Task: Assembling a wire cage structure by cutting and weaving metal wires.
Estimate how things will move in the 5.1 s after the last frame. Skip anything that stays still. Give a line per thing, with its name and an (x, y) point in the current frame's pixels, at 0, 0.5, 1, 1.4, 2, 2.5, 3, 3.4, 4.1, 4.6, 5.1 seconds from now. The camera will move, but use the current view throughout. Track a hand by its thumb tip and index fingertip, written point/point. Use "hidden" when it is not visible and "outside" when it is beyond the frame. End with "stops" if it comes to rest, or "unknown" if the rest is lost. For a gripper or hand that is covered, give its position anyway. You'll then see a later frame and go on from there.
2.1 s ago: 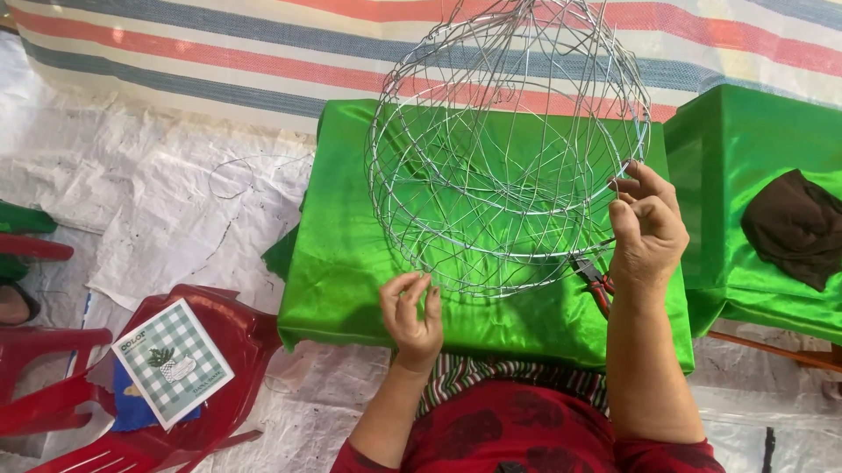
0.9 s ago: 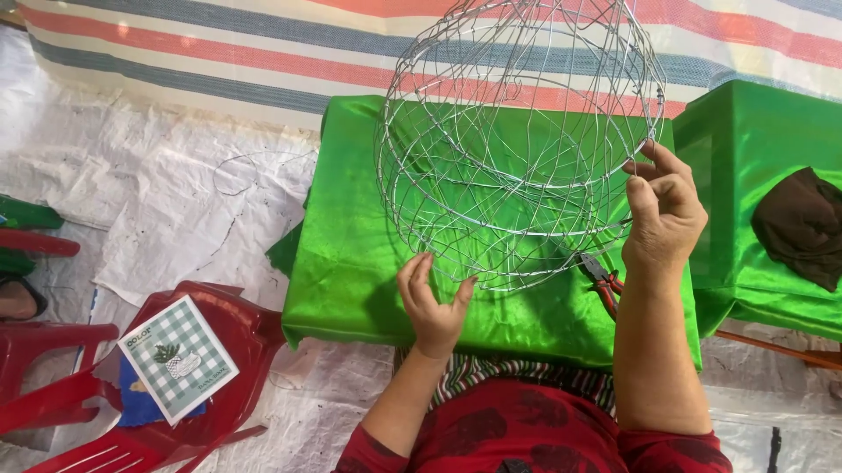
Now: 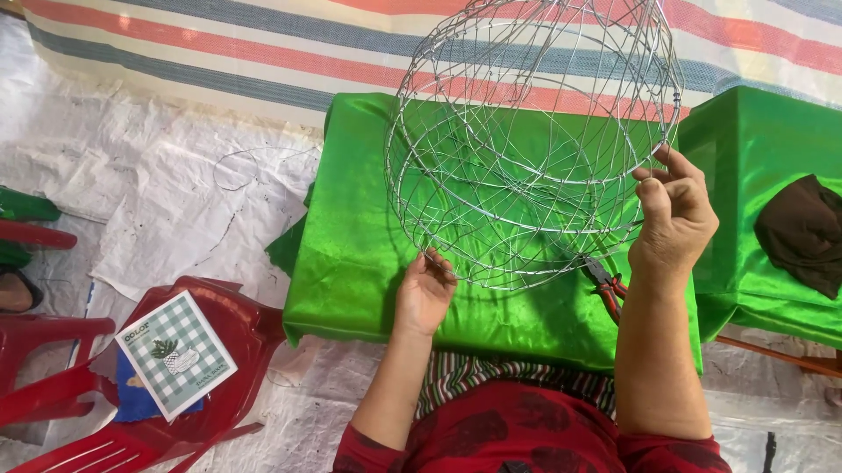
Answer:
silver wire cage: (533, 134) (530, 138) (547, 130) (557, 108) (567, 101) (569, 99) (577, 88) (575, 88) (567, 90) (553, 98) (563, 99)
left hand: (425, 258)/(431, 253) (429, 262)/(433, 252) (478, 275)/(484, 265) (539, 279)/(535, 272) (519, 251)/(504, 245) (519, 239)/(501, 234) (519, 231)/(503, 234) (520, 229)/(502, 231) (506, 231)/(489, 234) (486, 235)/(469, 235) (499, 244)/(481, 244)
right hand: (648, 181)/(652, 205) (646, 183)/(650, 210) (564, 289)/(593, 278) (539, 255)/(564, 227) (548, 234)/(561, 217) (566, 230)/(573, 218) (568, 246)/(574, 224) (549, 232)/(558, 230) (568, 237)/(560, 240) (569, 266)/(605, 248) (547, 246)/(561, 230)

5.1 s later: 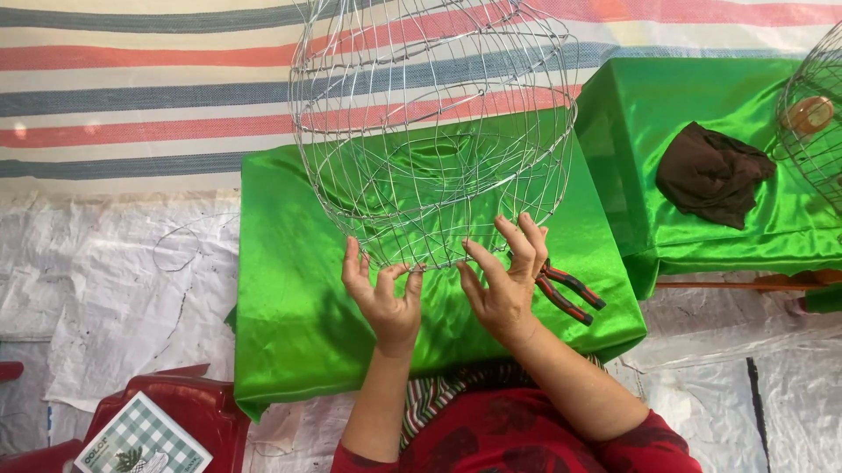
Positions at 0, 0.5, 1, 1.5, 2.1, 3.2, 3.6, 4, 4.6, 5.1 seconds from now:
silver wire cage: (433, 121) (434, 122) (430, 124) (432, 125) (428, 126) (410, 137) (409, 148) (407, 149) (397, 149) (399, 153)
left hand: (420, 267)/(405, 271) (415, 268)/(401, 271) (415, 267)/(402, 270) (419, 270)/(404, 272) (402, 269)/(389, 270) (420, 277)/(375, 276) (430, 293)/(371, 272) (431, 272)/(358, 255) (416, 279)/(358, 266) (410, 284)/(362, 270)
right hand: (458, 259)/(463, 243) (484, 255)/(470, 242) (480, 255)/(464, 249) (466, 262)/(462, 254) (479, 286)/(473, 273) (451, 303)/(448, 274) (422, 330)/(420, 301) (417, 338)/(415, 307) (458, 296)/(464, 269) (453, 284)/(454, 248)

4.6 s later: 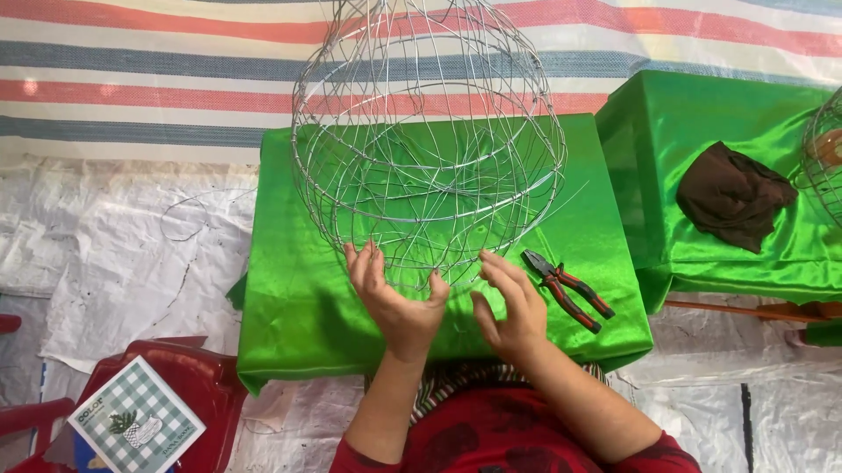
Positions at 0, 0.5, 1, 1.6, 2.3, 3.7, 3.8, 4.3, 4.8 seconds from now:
silver wire cage: (429, 137) (429, 140) (430, 138) (446, 135) (433, 129) (372, 166) stops
left hand: (432, 268)/(378, 249) (425, 274)/(381, 253) (414, 281)/(380, 264) (414, 256)/(357, 227) (346, 213)/(308, 193) (385, 300)/(328, 287) (385, 300)/(339, 289) (381, 305)/(342, 291) (382, 317)/(359, 306)
right hand: (472, 290)/(483, 264) (468, 278)/(472, 242) (455, 284)/(463, 249) (514, 244)/(518, 243) (447, 279)/(471, 237) (457, 277)/(488, 223) (458, 279)/(491, 222) (456, 279)/(478, 237) (445, 292)/(488, 224)

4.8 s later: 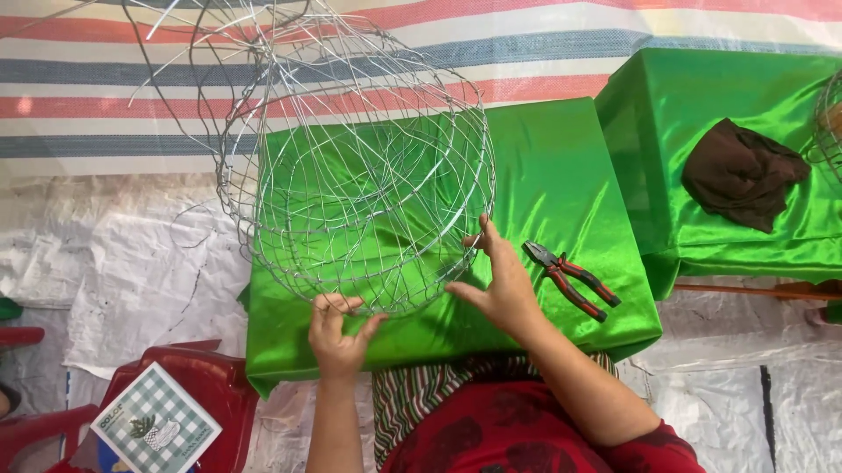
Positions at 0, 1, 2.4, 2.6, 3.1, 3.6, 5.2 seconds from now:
silver wire cage: (357, 166) (355, 162) (351, 169) (352, 169) (351, 179) (348, 192) (362, 188)
left hand: (383, 315)/(359, 305) (378, 304)/(365, 310) (369, 305)/(360, 308) (369, 307)/(359, 308) (339, 315)/(328, 307) (331, 311)/(219, 277) outside
right hand: (444, 287)/(483, 215) (456, 269)/(476, 219) (443, 256)/(447, 219) (444, 256)/(448, 225) (448, 217)/(452, 176) (422, 216)/(410, 197) (446, 231)/(433, 216)

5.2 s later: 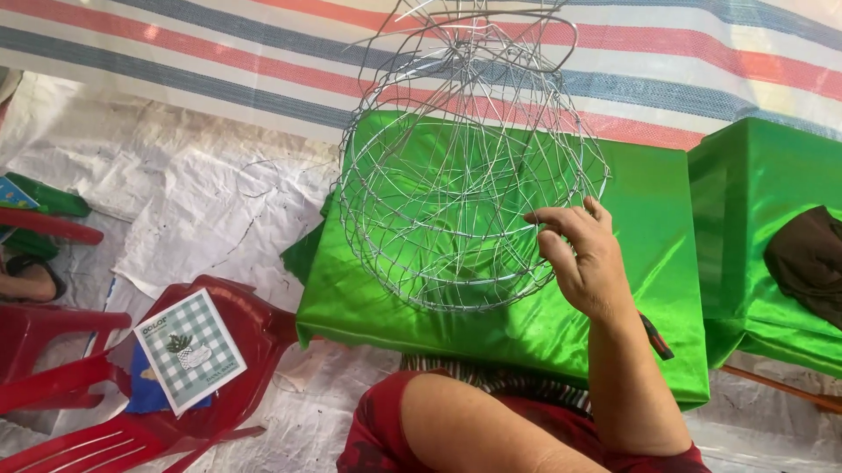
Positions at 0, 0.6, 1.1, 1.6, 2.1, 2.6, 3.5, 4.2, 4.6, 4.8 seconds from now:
silver wire cage: (471, 173) (471, 169) (471, 166) (462, 161) (448, 145) (445, 142) (437, 135) (438, 139) (434, 139) (431, 138)
left hand: (816, 456)/(775, 418) (484, 260)/(465, 222) (480, 251)/(452, 231) (465, 235)/(436, 218) (443, 200)/(422, 191) (438, 189)/(420, 182) (439, 171)/(421, 165) (446, 175)/(429, 169) (437, 172)/(420, 166) (434, 172)/(416, 165)
right hand: (540, 233)/(528, 217) (530, 245)/(525, 219) (505, 245)/(505, 217) (533, 236)/(540, 200) (508, 251)/(516, 230) (529, 247)/(523, 234) (454, 262)/(465, 242) (481, 256)/(482, 237) (465, 275)/(500, 253) (467, 270)/(495, 253)

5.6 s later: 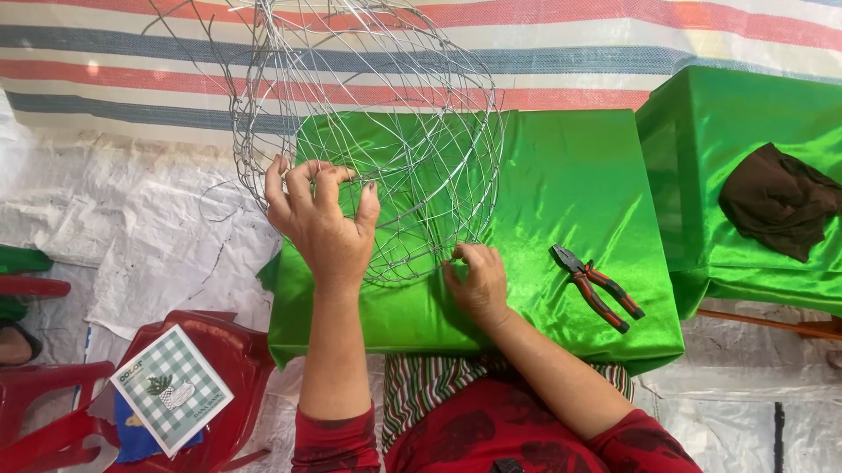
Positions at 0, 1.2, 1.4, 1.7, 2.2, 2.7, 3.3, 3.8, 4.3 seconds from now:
left hand: (372, 184)/(349, 180) (376, 178)/(353, 175) (377, 179)/(355, 175) (378, 177)/(355, 175) (381, 162)/(364, 159) stops
right hand: (447, 259)/(458, 246) (434, 254)/(465, 220) (437, 250)/(467, 218) (439, 252)/(468, 221) (413, 264)/(458, 220) (433, 255)/(451, 223) (435, 262)/(471, 228) (469, 244)/(477, 222) (456, 254)/(464, 212)

